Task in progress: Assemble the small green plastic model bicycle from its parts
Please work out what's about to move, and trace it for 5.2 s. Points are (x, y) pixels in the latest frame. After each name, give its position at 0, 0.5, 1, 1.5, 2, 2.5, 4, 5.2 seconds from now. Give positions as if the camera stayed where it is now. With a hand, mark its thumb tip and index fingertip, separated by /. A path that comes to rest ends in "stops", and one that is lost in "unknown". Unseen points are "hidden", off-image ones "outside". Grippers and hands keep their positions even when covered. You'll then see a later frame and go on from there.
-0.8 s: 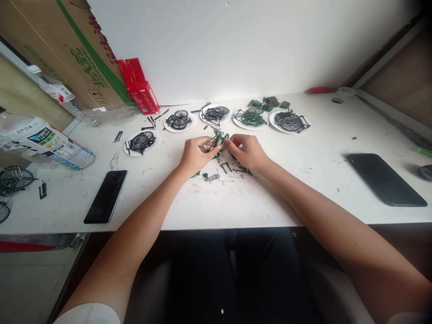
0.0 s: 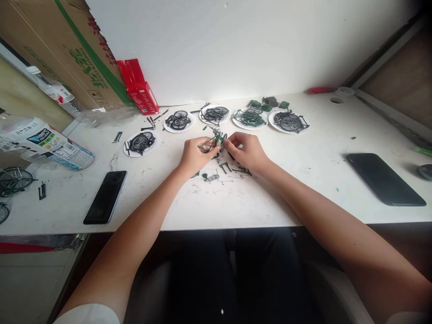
left hand: (221, 147)/(219, 145) (221, 148)/(217, 147) (221, 148)/(219, 146) (221, 148)/(218, 146) (221, 148)/(218, 149) (221, 148)/(217, 149) (221, 148)/(217, 151) (220, 151)/(215, 154)
right hand: (222, 140)/(229, 148) (222, 139)/(229, 149) (223, 139)/(231, 151) (223, 140)/(232, 152) (223, 142)/(230, 153) (222, 143)/(228, 153) (225, 147)/(230, 155) (224, 149)/(229, 157)

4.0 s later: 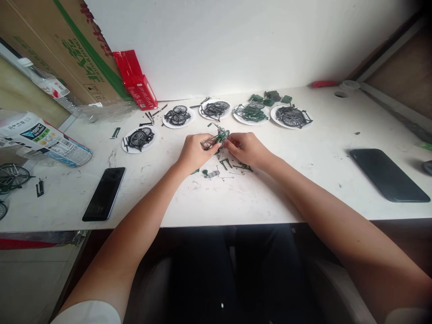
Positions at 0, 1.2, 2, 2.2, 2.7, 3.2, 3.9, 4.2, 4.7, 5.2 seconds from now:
left hand: (222, 144)/(217, 146) (221, 146)/(216, 149) (221, 147)/(215, 150) (221, 147)/(215, 150) (220, 148)/(212, 154) stops

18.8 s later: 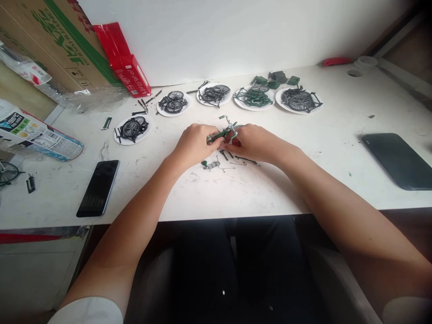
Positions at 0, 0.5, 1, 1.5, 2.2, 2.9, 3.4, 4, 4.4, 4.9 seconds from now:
green model bicycle frame: (223, 132) (223, 133) (223, 133) (223, 133) (221, 129) (211, 119) stops
left hand: (222, 140)/(216, 145) (222, 140)/(217, 145) (223, 140)/(216, 146) (223, 141)/(216, 147) (222, 135)/(220, 139) (226, 125)/(218, 123) (226, 122)/(219, 123) (224, 122)/(218, 125) (223, 121)/(218, 126) (226, 124)/(218, 123)
right hand: (222, 147)/(229, 148) (221, 147)/(229, 148) (221, 147)/(228, 148) (221, 148)/(229, 148) (224, 140)/(227, 144) (221, 125)/(228, 135) (220, 122)/(225, 137) (220, 123)/(229, 135) (222, 121)/(228, 133) (225, 117)/(231, 133)

